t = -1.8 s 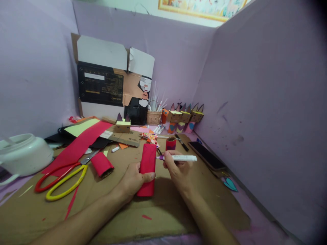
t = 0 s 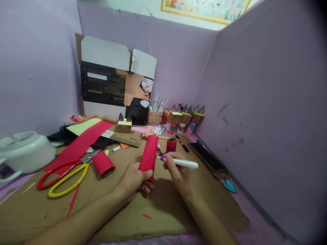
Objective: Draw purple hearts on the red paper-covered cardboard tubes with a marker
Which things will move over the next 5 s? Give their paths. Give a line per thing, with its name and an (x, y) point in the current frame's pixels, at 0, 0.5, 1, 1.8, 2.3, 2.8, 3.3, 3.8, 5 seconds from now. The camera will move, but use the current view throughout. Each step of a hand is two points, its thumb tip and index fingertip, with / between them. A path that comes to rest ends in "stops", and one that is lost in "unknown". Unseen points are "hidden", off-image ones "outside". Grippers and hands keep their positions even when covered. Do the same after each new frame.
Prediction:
long red paper-covered tube: (149, 158) (149, 158) (149, 158) (150, 157) (152, 155) (154, 168) (151, 166) stops
white marker with purple tip: (178, 161) (175, 161) (171, 162) (176, 159) (170, 157) (172, 158) (185, 162) (178, 162) (171, 164)
right hand: (166, 156)/(163, 160) (164, 156)/(160, 158) (160, 157)/(157, 160) (166, 153)/(163, 157) (157, 158)/(163, 147) (159, 162)/(161, 151) (175, 155)/(169, 157) (168, 158)/(163, 159) (162, 161)/(158, 161)

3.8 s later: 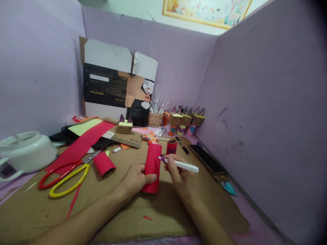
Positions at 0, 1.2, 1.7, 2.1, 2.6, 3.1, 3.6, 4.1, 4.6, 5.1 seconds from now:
long red paper-covered tube: (152, 168) (151, 168) (152, 169) (151, 166) (159, 160) (152, 157) stops
white marker with purple tip: (178, 164) (172, 166) (179, 160) (183, 158) (178, 158) (187, 160) (178, 164) (175, 164) (173, 166) (179, 162)
right hand: (168, 159)/(164, 160) (163, 162)/(158, 162) (169, 157)/(166, 160) (173, 153)/(169, 150) (164, 157)/(169, 152) (180, 153)/(173, 154) (168, 158)/(164, 162) (165, 159)/(161, 161) (163, 162)/(160, 167) (169, 156)/(167, 160)

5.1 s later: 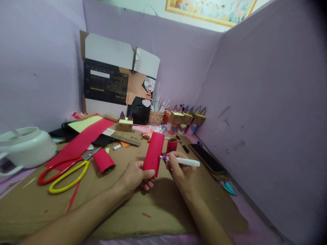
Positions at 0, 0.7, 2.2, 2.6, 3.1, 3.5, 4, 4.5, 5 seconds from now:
long red paper-covered tube: (153, 155) (158, 158) (151, 158) (158, 166) (159, 173) (154, 173) (153, 175) (152, 172) (152, 172)
white marker with purple tip: (180, 161) (174, 157) (184, 164) (184, 152) (181, 155) (175, 156) (178, 157) (190, 158) (187, 159)
left hand: (159, 172)/(153, 173) (161, 174)/(158, 175) (157, 173)/(155, 174) (163, 185)/(158, 180) (163, 181)/(161, 170) (160, 175)/(156, 176) (162, 173)/(158, 171) (161, 170)/(155, 171) (160, 170)/(156, 172)
right hand: (170, 154)/(167, 159) (163, 160)/(165, 151) (176, 157)/(171, 160) (173, 151)/(177, 142) (166, 156)/(171, 147) (163, 155)/(167, 149) (162, 158)/(168, 151) (184, 150)/(176, 151) (177, 151)/(172, 157)

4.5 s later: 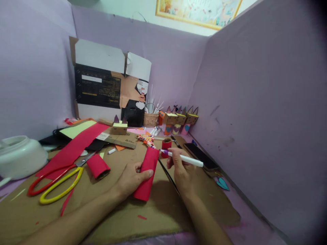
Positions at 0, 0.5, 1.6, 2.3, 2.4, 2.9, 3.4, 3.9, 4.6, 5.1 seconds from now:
white marker with purple tip: (182, 158) (179, 158) (176, 159) (178, 156) (178, 156) (176, 156) (179, 157) (175, 159) stops
right hand: (176, 150)/(168, 151) (170, 152)/(165, 157) (167, 152)/(164, 160) (170, 149)/(166, 157) (169, 148)/(165, 157) (167, 148)/(163, 155) (171, 150)/(167, 154) (166, 153)/(164, 157) (165, 154)/(163, 158) (166, 155)/(163, 160)

